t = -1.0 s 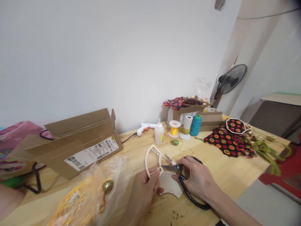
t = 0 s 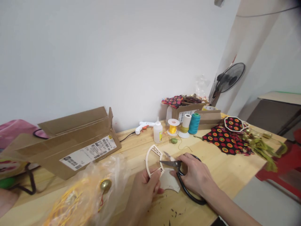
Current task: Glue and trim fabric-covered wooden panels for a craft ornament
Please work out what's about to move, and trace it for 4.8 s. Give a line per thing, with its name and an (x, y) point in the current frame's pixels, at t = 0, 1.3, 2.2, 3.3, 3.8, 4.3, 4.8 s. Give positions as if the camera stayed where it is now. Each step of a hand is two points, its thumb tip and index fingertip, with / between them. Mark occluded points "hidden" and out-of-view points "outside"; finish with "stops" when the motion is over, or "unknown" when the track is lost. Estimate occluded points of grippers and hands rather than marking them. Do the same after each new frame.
black-handled scissors: (178, 168) (196, 159) (203, 157) (207, 148) (214, 147) stops
fan-shaped wooden lattice frame: (154, 161) (156, 158) (173, 141) (129, 156) stops
solid pale fan-shaped panel: (169, 181) (169, 181) (169, 181) (169, 181) (148, 179) (127, 177) (127, 177)
left hand: (162, 167)/(160, 185) (163, 168)/(166, 183) (148, 162)/(147, 176) unknown
right hand: (174, 170)/(176, 164) (193, 160)/(193, 154) (182, 140)/(185, 148) (209, 155)/(200, 143) (174, 161)/(162, 146) (202, 141)/(187, 142) (294, 175)/(266, 166)

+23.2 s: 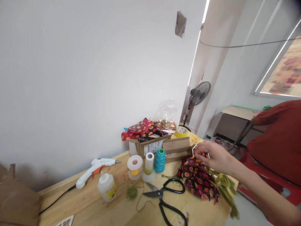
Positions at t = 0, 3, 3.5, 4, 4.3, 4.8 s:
black fabric piece with colorful circles: (196, 177) outside outside outside outside outside
right hand: (197, 154)/(197, 160) outside outside outside outside outside

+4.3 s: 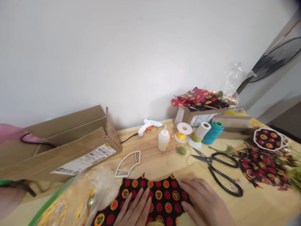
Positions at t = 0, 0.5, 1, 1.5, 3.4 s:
black fabric piece with colorful circles: (150, 199) (152, 200) (154, 197) (153, 194) (152, 207)
left hand: (143, 214)/(151, 200) (151, 213)/(151, 192) (151, 183)/(151, 183) (161, 198)/(165, 183) (153, 189)/(172, 204)
right hand: (184, 201)/(180, 186) (180, 207)/(175, 184) (174, 187)/(171, 175) (182, 189)/(179, 178) outside

